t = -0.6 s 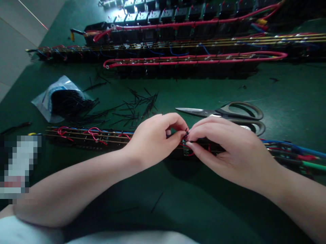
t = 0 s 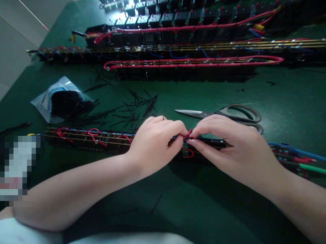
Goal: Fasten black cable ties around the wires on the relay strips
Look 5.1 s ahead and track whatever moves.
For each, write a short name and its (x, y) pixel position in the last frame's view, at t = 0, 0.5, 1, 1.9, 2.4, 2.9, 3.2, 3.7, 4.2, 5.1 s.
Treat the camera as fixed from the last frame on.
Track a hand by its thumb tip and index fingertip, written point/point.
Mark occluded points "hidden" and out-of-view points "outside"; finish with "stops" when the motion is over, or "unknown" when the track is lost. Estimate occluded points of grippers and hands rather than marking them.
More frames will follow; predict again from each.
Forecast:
right hand: (191, 137)/(192, 139) (193, 137)/(194, 139) (195, 138)/(194, 140) (196, 137)/(193, 139) (195, 135)/(193, 140) (197, 133)/(201, 137) (192, 135)/(191, 136) (193, 134)/(191, 139) (191, 133)/(191, 138) (198, 127)/(197, 130)

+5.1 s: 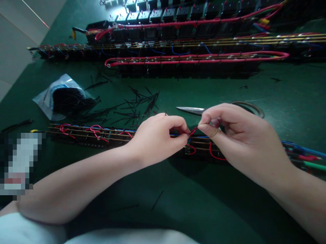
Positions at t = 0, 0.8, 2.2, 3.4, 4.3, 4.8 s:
grey-handled scissors: (202, 111) (202, 111) (202, 111) (202, 111) (240, 104) (220, 140)
black cable tie: (194, 130) (188, 125) (187, 119) (190, 127) (185, 127) (184, 128)
left hand: (183, 134)/(186, 138) (185, 128)/(188, 130) (180, 127)/(187, 112) (187, 128)/(192, 124) (184, 120)/(183, 122) (182, 120)/(183, 122)
right hand: (200, 123)/(199, 127) (192, 127)/(190, 131) (195, 131)/(194, 134) (232, 110)/(222, 111) (237, 130)/(255, 104) (225, 176)/(236, 147)

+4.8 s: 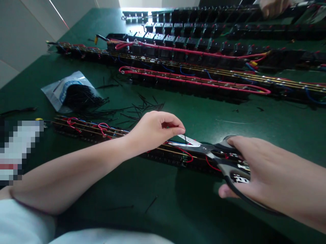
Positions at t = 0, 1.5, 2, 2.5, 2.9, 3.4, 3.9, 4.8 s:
grey-handled scissors: (214, 152) hidden hidden hidden (200, 155) (194, 153) (195, 153) (225, 125)
black cable tie: (185, 138) (186, 139) (188, 137) (177, 130) (181, 130) (182, 129) (181, 129) (160, 113)
left hand: (184, 130)/(185, 132) (186, 131)/(186, 133) (186, 130)/(185, 131) (178, 122)/(177, 124) (179, 123)/(179, 125) (179, 122)/(180, 124) (179, 122)/(179, 123) (161, 106)/(160, 106)

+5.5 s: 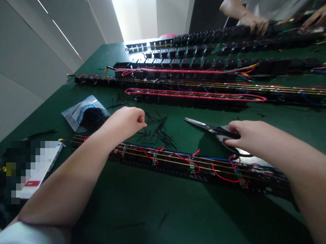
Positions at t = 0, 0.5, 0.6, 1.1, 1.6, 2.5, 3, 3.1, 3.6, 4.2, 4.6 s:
black cable tie: hidden hidden hidden (129, 124) (180, 132) (215, 123) (206, 143) (204, 145) (198, 151) (195, 152) (195, 153)
left hand: (143, 124)/(140, 126) (120, 127)/(122, 128) (123, 126)/(125, 127) (124, 123)/(124, 126) (174, 130)/(175, 133) (196, 160)/(192, 155) (193, 164)/(190, 162) (192, 163)/(190, 162) (190, 159)/(190, 163) (188, 174)/(188, 177) (191, 174)/(189, 175)
right hand: (225, 137)/(226, 137) (196, 135)/(201, 138) (194, 136)/(200, 142) (194, 135)/(201, 142) (188, 137)/(186, 136) (223, 110)/(226, 112) (203, 133)/(207, 135) (203, 134)/(207, 136) (195, 146)/(198, 150) (196, 149)/(197, 154) (197, 151)/(199, 156)

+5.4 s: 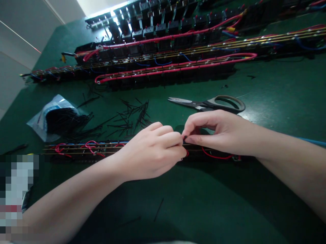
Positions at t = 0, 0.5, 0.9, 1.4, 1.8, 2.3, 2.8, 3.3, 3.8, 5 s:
black cable tie: (183, 141) (184, 146) (184, 147) (185, 147) (185, 147) (184, 145) (185, 147) (184, 147) (185, 148) (182, 156)
left hand: (181, 153)/(180, 155) (184, 151)/(181, 155) (184, 150)/(178, 154) (184, 148)/(180, 153) (183, 146)/(180, 151) (183, 146)/(181, 149) (182, 148)/(181, 149) (183, 149)/(182, 150) (179, 149)/(180, 153) (188, 174)/(185, 174)
right hand: (184, 140)/(185, 141) (186, 146)/(186, 147) (186, 148)/(185, 148) (186, 149)/(185, 149) (186, 148)/(187, 148) (186, 147)/(187, 151) (186, 146)/(188, 151) (188, 147)/(188, 152) (189, 148)/(186, 147) (186, 151)/(187, 153)

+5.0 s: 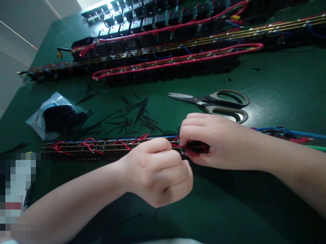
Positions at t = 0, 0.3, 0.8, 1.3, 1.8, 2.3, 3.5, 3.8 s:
left hand: (189, 171)/(186, 172) (193, 181)/(184, 177) (194, 188)/(184, 182) (195, 187)/(184, 183) (191, 176)/(180, 177) (196, 189)/(185, 184) (195, 182)/(177, 176) (191, 180)/(175, 181)

